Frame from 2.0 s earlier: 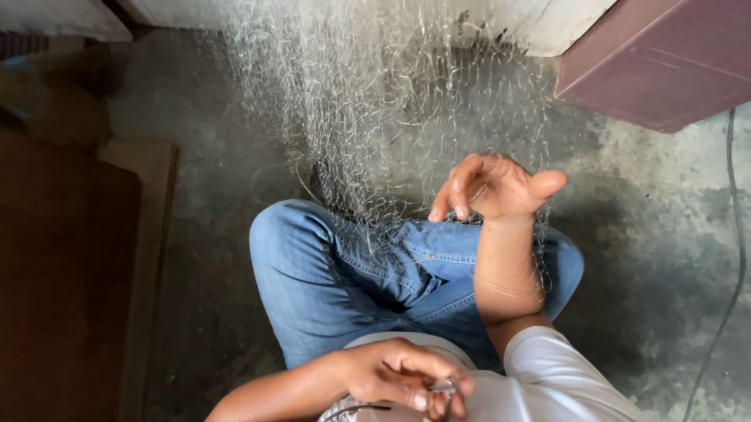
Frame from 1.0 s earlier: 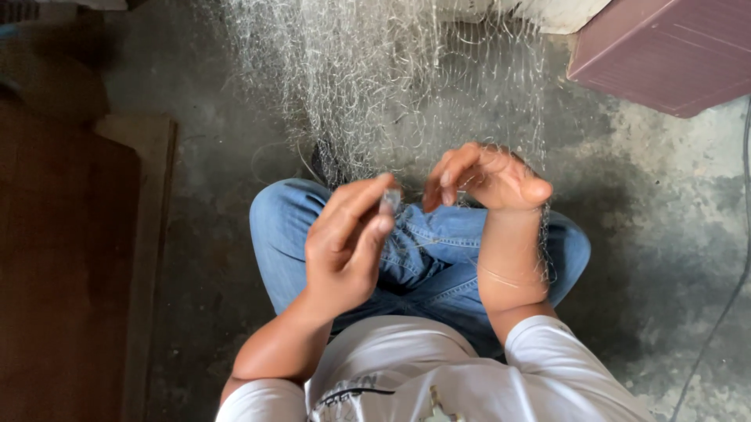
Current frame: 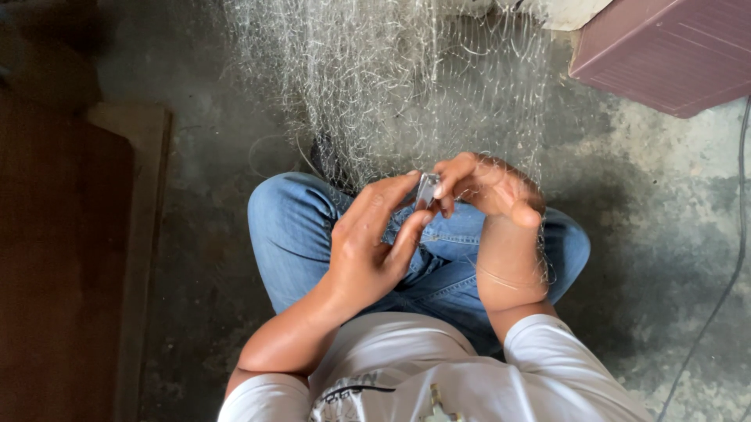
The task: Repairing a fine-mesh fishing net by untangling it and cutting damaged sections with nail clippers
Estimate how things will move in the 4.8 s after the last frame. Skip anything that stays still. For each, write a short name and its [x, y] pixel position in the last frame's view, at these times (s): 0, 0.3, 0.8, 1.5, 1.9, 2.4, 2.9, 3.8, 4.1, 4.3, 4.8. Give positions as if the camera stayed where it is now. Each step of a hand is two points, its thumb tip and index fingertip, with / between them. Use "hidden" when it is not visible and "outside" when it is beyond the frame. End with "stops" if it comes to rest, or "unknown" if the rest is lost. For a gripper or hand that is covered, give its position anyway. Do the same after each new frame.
translucent fine-mesh fishing net: [375, 82] [373, 84] [374, 84] [374, 81] [383, 78] [366, 64] [351, 71] [343, 68] [339, 55] [322, 53] [260, 9]
silver nail clippers: [426, 191] [426, 192] [422, 191] [413, 193] [355, 180] [328, 176] [323, 194] [262, 191] [265, 226] [203, 240] [88, 322]
left hand: [427, 214]/[416, 178] [426, 212]/[417, 178] [421, 208]/[419, 181] [413, 201]/[417, 186] [355, 188]/[360, 174] [364, 183]/[364, 183] [359, 196]/[363, 194] [305, 183]/[314, 176] [318, 230]/[328, 222] [259, 240]/[268, 228] [174, 313]/[182, 306]
right hand: [536, 220]/[440, 186] [534, 225]/[439, 190] [531, 232]/[435, 194] [517, 228]/[427, 207] [572, 168]/[478, 203] [535, 135]/[490, 151] [423, 175]/[396, 138] [589, 178]/[553, 149] [651, 67]/[666, 77] [527, 12]/outside [406, 46]/[388, 33]

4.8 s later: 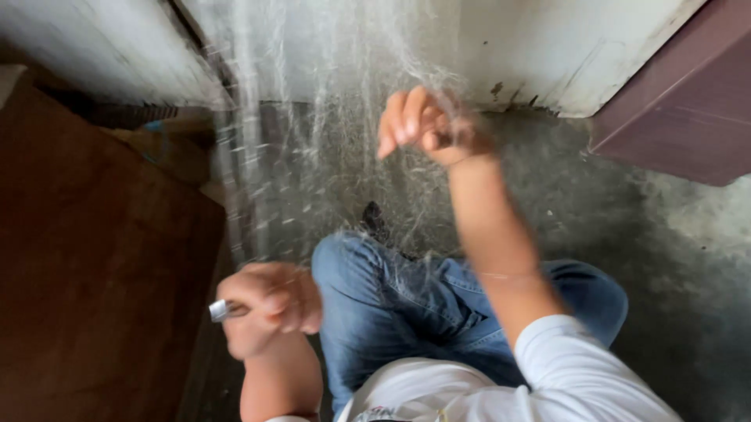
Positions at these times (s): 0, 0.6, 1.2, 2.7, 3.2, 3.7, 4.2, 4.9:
translucent fine-mesh fishing net: [346, 129] [378, 112] [369, 102] [373, 102] [405, 87] [409, 89] [408, 84] [442, 81]
silver nail clippers: [225, 309] [138, 314] [144, 315] [241, 241] [315, 205] [318, 207] [333, 199] [253, 188]
left hand: [272, 313]/[278, 307] [178, 311]/[175, 303] [183, 319]/[188, 309] [265, 239]/[271, 235] [337, 205]/[341, 202] [341, 207]/[346, 204] [362, 198]/[367, 198] [269, 159]/[266, 148]
right hand: [432, 145]/[420, 138] [668, 138]/[661, 146] [443, 171]/[454, 151] outside outside outside outside outside

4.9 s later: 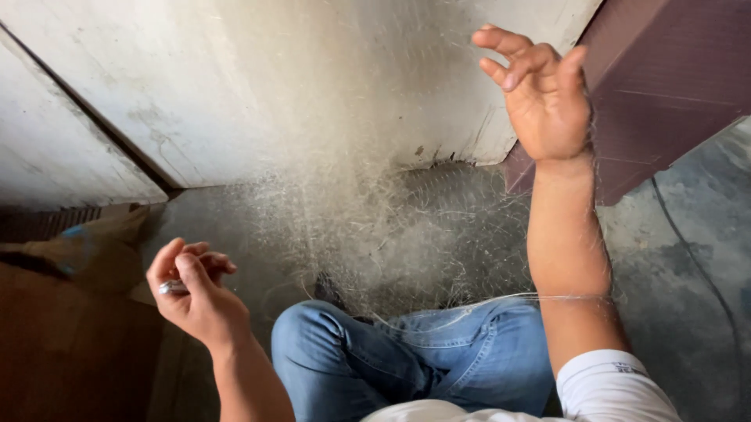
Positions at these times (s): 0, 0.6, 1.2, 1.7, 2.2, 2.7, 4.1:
translucent fine-mesh fishing net: [346, 164] [348, 163] [314, 157] [287, 149] [307, 122] [342, 96] [331, 143]
silver nail clippers: [173, 287] [407, 101] [350, 129] [345, 99] [370, 115] [331, 140] [342, 202]
left hand: [188, 253]/[184, 243] [442, 82]/[455, 71] [389, 115]/[395, 123] [389, 91]/[392, 94] [402, 100]/[426, 95] [370, 130]/[374, 141] [383, 189]/[372, 171]
right hand: [587, 49]/[518, 86] [531, 100]/[494, 120] [596, 122]/[492, 115] [540, 167]/[433, 152] [544, 195]/[437, 160] [611, 117]/[492, 101] [614, 128]/[457, 109]

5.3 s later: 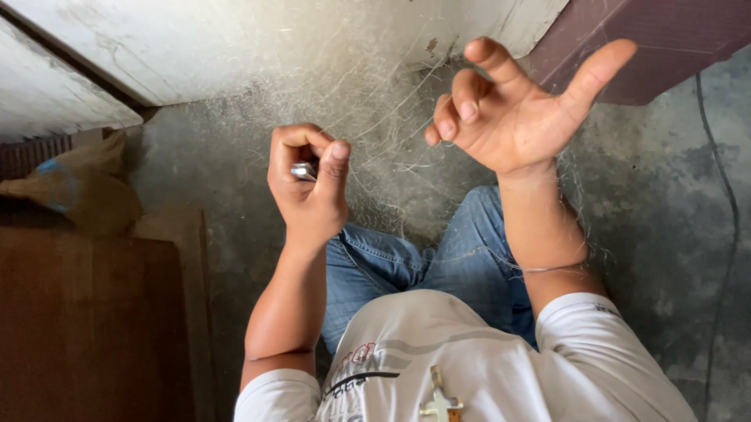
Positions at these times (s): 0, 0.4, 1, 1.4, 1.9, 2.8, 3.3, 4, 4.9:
translucent fine-mesh fishing net: [352, 88] [359, 89] [353, 99] [346, 101] [332, 99] [327, 100] stops
silver nail clippers: [304, 171] [287, 171] [346, 228] [377, 197] [400, 219] [428, 201] [428, 199] [425, 193] [417, 211]
left hand: [340, 143]/[326, 152] [316, 139]/[300, 127] [365, 219]/[374, 212] [406, 199]/[402, 205] [409, 239]/[436, 218] [416, 214]/[465, 193] [417, 212]/[465, 191] [416, 202]/[461, 185] [425, 224]/[436, 214]
right hand: [628, 50]/[470, 54] [621, 84]/[448, 80] [623, 137]/[440, 70] [622, 148]/[439, 71] [610, 168]/[437, 79] [590, 189]/[429, 95] [581, 195]/[423, 98] [558, 201]/[417, 102] [554, 209]/[423, 94]

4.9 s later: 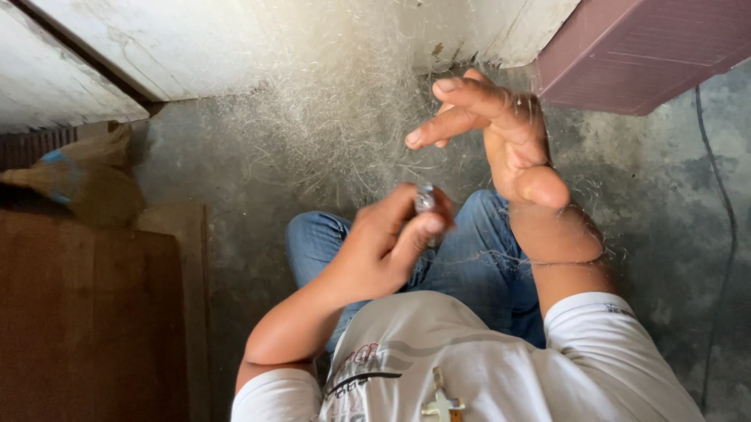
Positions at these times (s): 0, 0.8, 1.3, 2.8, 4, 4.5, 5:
translucent fine-mesh fishing net: [340, 94] [349, 82] [347, 85] [387, 75] [333, 72] [344, 70] [362, 65]
silver nail clippers: [426, 204] [386, 154] [385, 154] [352, 79] [444, 141] [440, 132] [316, 102]
left hand: [434, 217]/[444, 209] [392, 165]/[379, 139] [394, 164]/[376, 138] [356, 97]/[362, 78] [440, 167]/[412, 135] [449, 174]/[411, 116] [270, 112]/[304, 85]
right hand: [563, 201]/[437, 89] [484, 240]/[412, 101] [452, 237]/[394, 110] [625, 104]/[444, 98] [477, 148]/[438, 125] [488, 127]/[444, 114] [623, 93]/[453, 79]

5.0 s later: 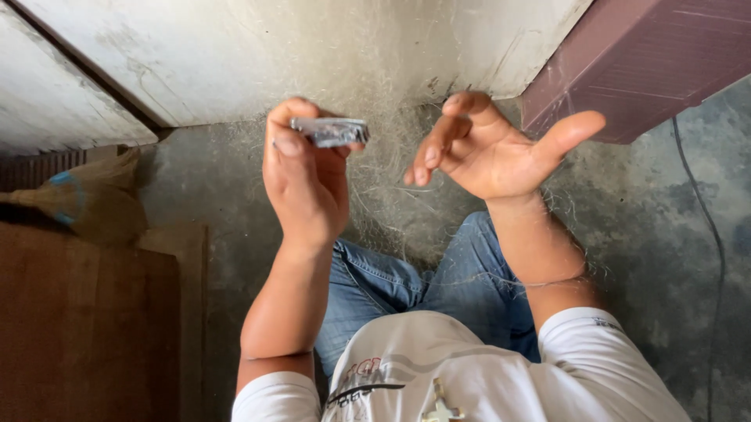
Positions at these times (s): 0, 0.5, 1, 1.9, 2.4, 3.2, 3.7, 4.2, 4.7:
translucent fine-mesh fishing net: [370, 100] [388, 112] [374, 119] [374, 123] [371, 123] [372, 121] [384, 106] [371, 111] [373, 111]
silver nail clippers: [330, 131] [323, 119] [236, 124] [257, 132] [254, 133] [307, 152] [351, 146] [336, 157] [337, 157]
left hand: [290, 139]/[319, 116] [277, 108]/[303, 72] [186, 131]/[204, 85] [217, 132]/[231, 95] [214, 133]/[227, 94] [281, 154]/[286, 108] [327, 139]/[334, 93] [317, 154]/[324, 109] [318, 154]/[325, 113]
right hand: [600, 125]/[450, 112] [577, 124]/[446, 122] [558, 117]/[521, 98] [554, 105]/[507, 97] [568, 117]/[480, 106] [535, 62]/[524, 56] [420, 24]/[430, 27] [571, 3]/[401, 1] [622, 5]/outside

